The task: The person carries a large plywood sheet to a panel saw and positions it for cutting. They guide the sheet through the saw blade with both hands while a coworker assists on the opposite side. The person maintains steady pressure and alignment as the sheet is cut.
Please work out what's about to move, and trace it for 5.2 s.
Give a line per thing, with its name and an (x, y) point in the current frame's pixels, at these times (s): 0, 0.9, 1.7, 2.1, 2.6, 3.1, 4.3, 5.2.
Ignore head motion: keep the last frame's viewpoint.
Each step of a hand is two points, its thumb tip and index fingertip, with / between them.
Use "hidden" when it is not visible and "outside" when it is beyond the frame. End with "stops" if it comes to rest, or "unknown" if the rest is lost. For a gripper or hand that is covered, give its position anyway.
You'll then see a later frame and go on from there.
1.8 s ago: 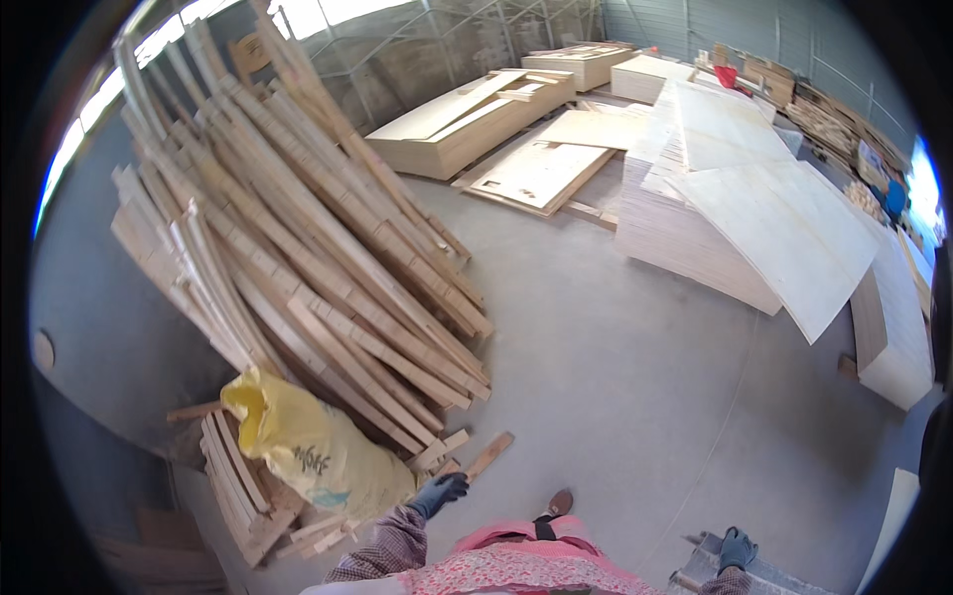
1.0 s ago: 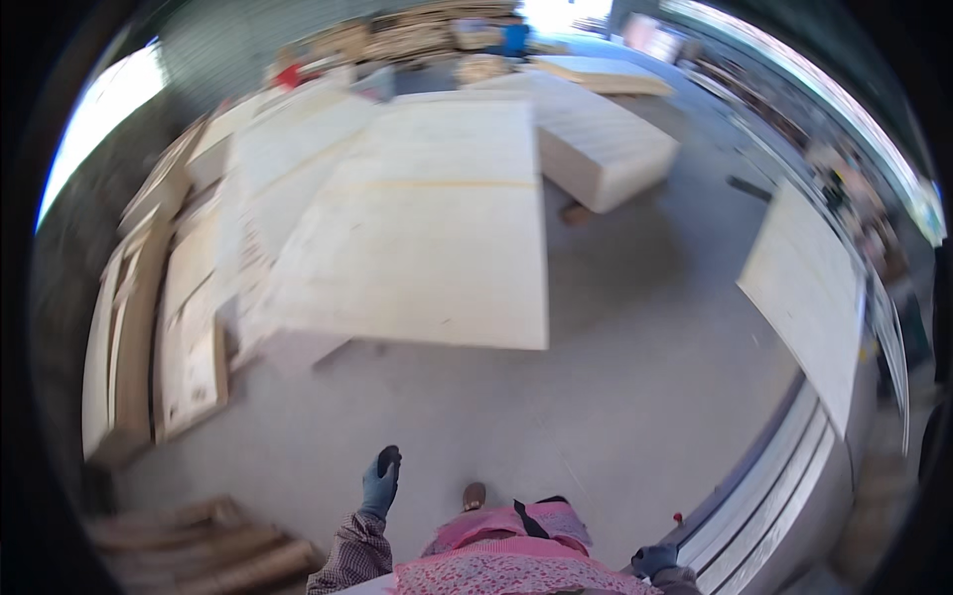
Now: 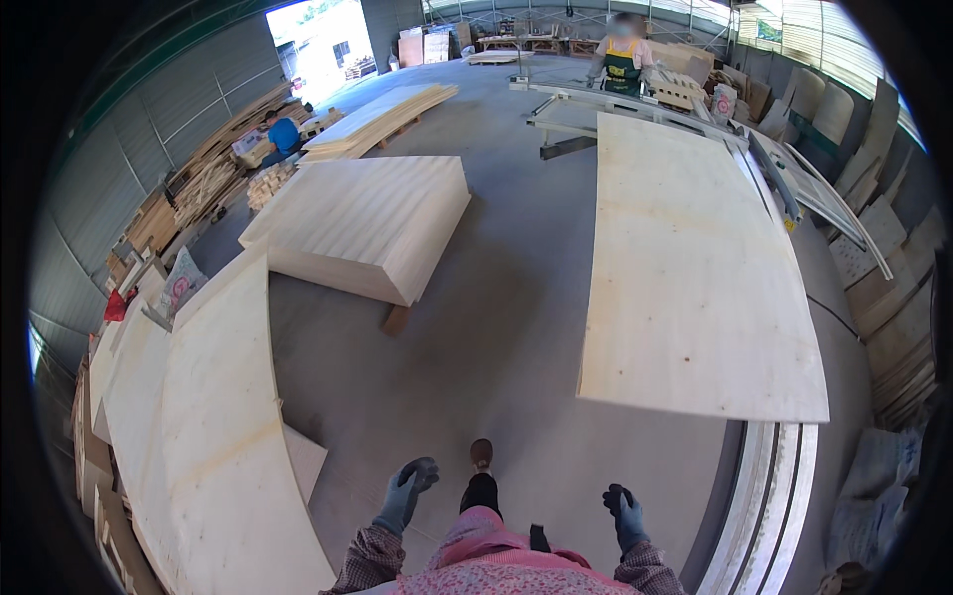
large plywood sheet: (697, 253) (697, 253) (684, 204) (650, 197) (623, 175) (611, 194) (624, 146) (657, 143)
left hand: (425, 468)/(430, 461) (524, 251)/(527, 261) (596, 226)/(600, 238) (545, 200)/(553, 212) (512, 194)/(522, 205) (512, 225)/(522, 236) (510, 182)/(523, 191) (611, 178)/(614, 186)
right hand: (617, 490)/(612, 486) (649, 392)/(655, 410) (644, 415)/(644, 435) (625, 442)/(624, 457) (656, 394)/(653, 413) (666, 429)/(654, 445) (734, 297)/(726, 309) (773, 238)/(775, 249)

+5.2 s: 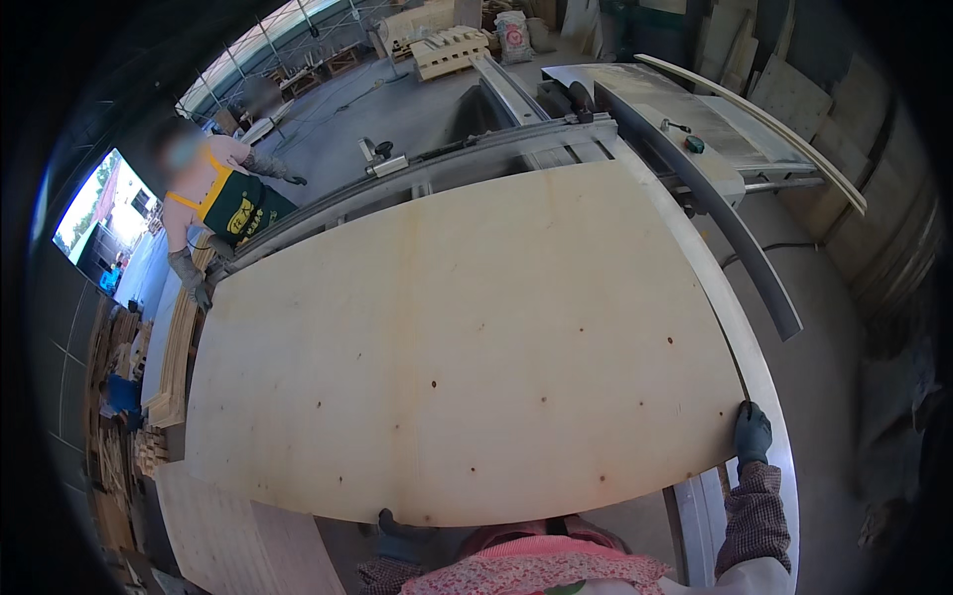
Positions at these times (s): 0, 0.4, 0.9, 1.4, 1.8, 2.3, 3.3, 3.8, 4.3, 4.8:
large plywood sheet: (439, 330) (456, 311) (482, 294) (493, 284) (493, 283) (491, 274) (491, 285) (495, 292) (492, 293) (488, 298)
left hand: (406, 501)/(420, 481) (439, 484)/(465, 471) (464, 478)/(497, 466) (470, 475)/(506, 463) (469, 471)/(504, 463) (495, 455)/(525, 460) (377, 455)/(393, 436) (375, 453)/(389, 434) (378, 451)/(390, 434) (383, 453)/(401, 430)
right hand: (744, 402)/(746, 407) (710, 381)/(724, 353) (735, 352)/(744, 327) (732, 356)/(743, 332) (704, 381)/(709, 350) (682, 382)/(690, 352) (639, 390)/(641, 363) stops

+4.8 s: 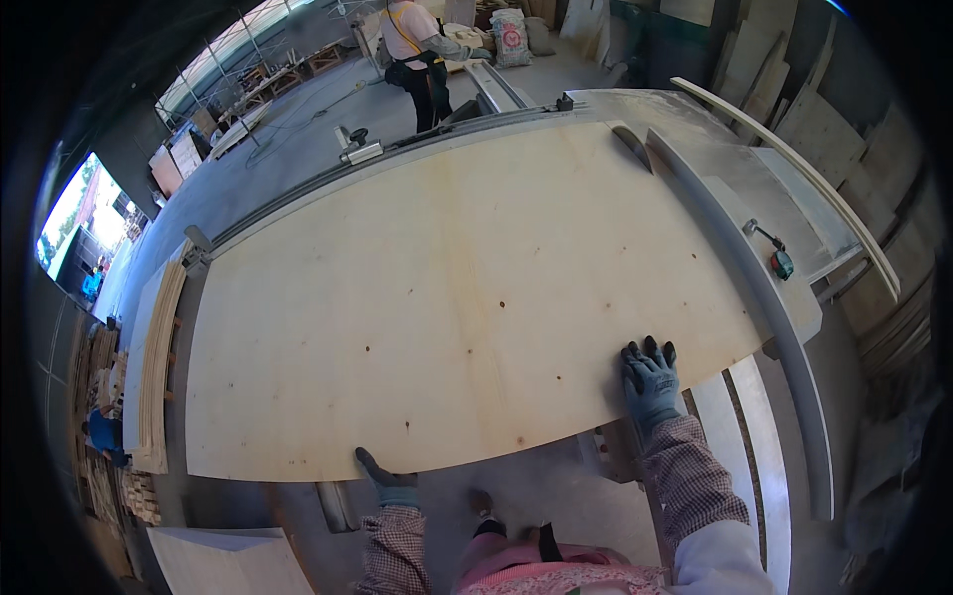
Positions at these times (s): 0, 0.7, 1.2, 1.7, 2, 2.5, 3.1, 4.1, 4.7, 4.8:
large plywood sheet: (462, 283) (464, 280) (461, 285) (465, 294) (462, 299) (462, 298) (453, 303) (448, 302) (446, 310) (444, 310)
left hand: (357, 451)/(375, 427) (355, 447)/(376, 424) (352, 446)/(373, 422) (355, 446)/(376, 425) (358, 446)/(377, 425) (359, 444)/(378, 426) (348, 441)/(363, 429) (353, 464)/(367, 451) (355, 469)/(372, 457) (358, 470)/(374, 458)
right hand: (627, 372)/(626, 351) (627, 374)/(626, 348) (625, 371)/(625, 349) (624, 370)/(622, 347) (625, 370)/(623, 348) (621, 370)/(621, 347) (572, 390)/(590, 359) (553, 418)/(569, 386) stops

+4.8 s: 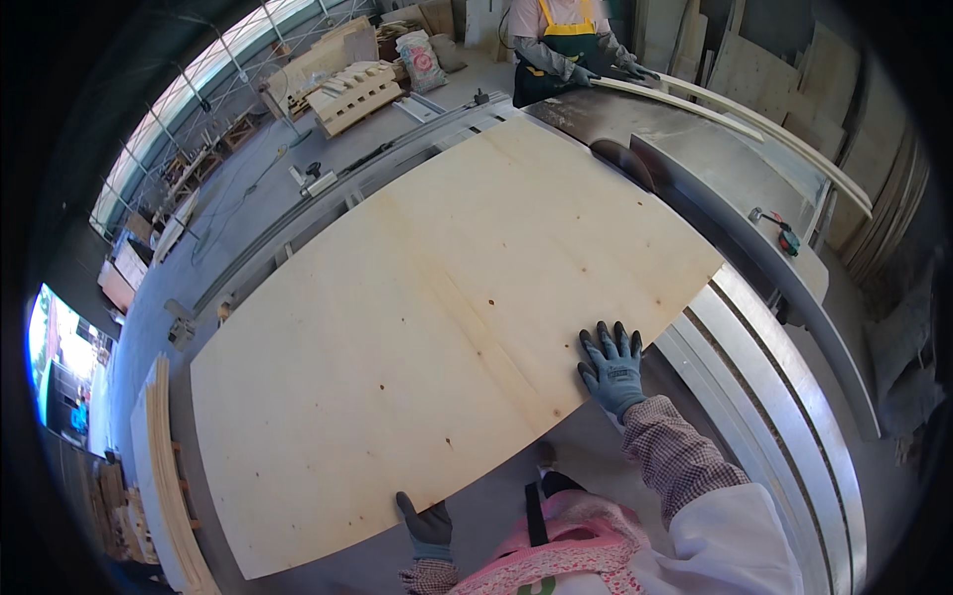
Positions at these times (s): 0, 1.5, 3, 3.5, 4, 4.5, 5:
large plywood sheet: (442, 300) (428, 292) (447, 296) (446, 279) (445, 275) (445, 256) (445, 252)
right hand: (584, 367)/(587, 333) (645, 328)/(656, 302) (673, 285)/(685, 259) (669, 283)/(683, 258) (664, 281)/(680, 257) (627, 306)/(633, 277) (625, 297)/(632, 273)

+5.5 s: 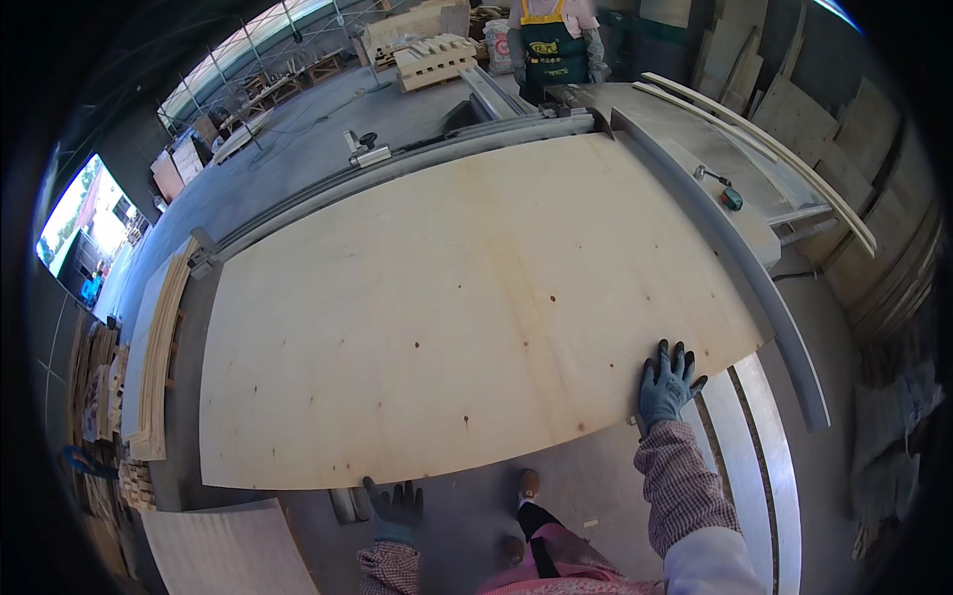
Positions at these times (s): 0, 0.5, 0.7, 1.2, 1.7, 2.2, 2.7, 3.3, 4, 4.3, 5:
large plywood sheet: (476, 286) (468, 298) (470, 302) (467, 303) (468, 304) (473, 307) (461, 307) (416, 328) (388, 338) (421, 335) (440, 328)
left hand: (365, 477)/(388, 485) (378, 455)/(388, 442) (379, 457)/(389, 444) (374, 456)/(385, 444) (376, 459)/(381, 445) (373, 459)/(386, 448) (371, 457)/(383, 446) (383, 465)/(395, 457) (401, 470)/(415, 461) (380, 490)/(398, 478) (371, 506)/(391, 488)
right hand: (652, 365)/(667, 342) (651, 362)/(666, 339) (650, 362)/(666, 340) (645, 366)/(660, 345) (646, 372)/(663, 350) (648, 373)/(665, 351) (637, 379)/(658, 358) (634, 388)/(649, 365) (646, 385)/(665, 364) (637, 406)/(650, 378) (643, 423)/(656, 394)

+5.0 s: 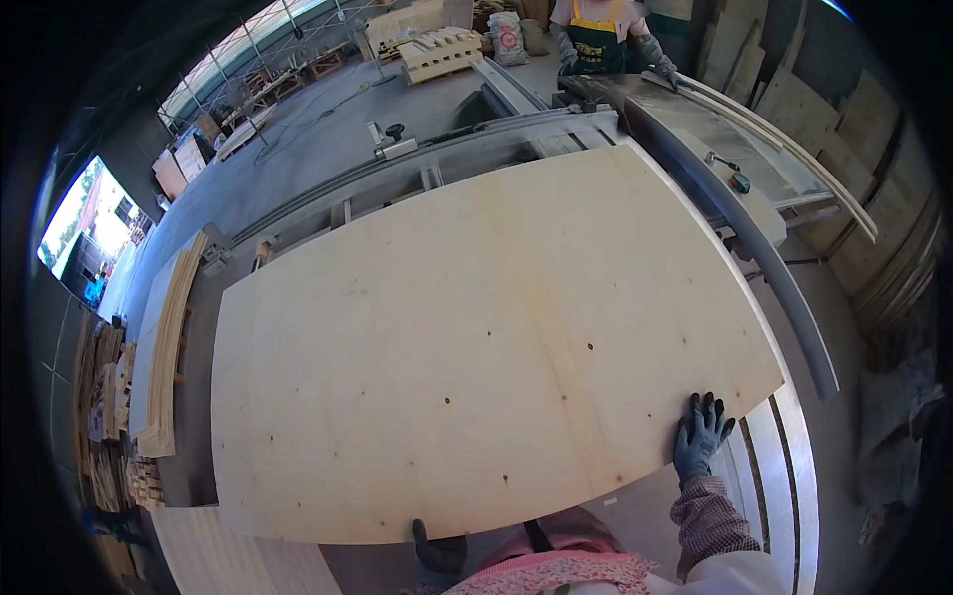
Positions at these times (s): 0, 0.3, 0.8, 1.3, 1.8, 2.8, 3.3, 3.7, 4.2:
large plywood sheet: (479, 333) (477, 330) (499, 310) (518, 281) (517, 276) (518, 287) stops
left hand: (408, 523)/(427, 503) (392, 520)/(411, 492) (413, 508)/(433, 476) (427, 489)/(454, 457) (422, 478)/(451, 450) (433, 465)/(453, 444) stops
right hand: (683, 426)/(696, 397) (684, 430)/(697, 400) (709, 407)/(721, 378) (721, 382)/(734, 355) (702, 378)/(716, 353) (701, 361)/(713, 341) stops

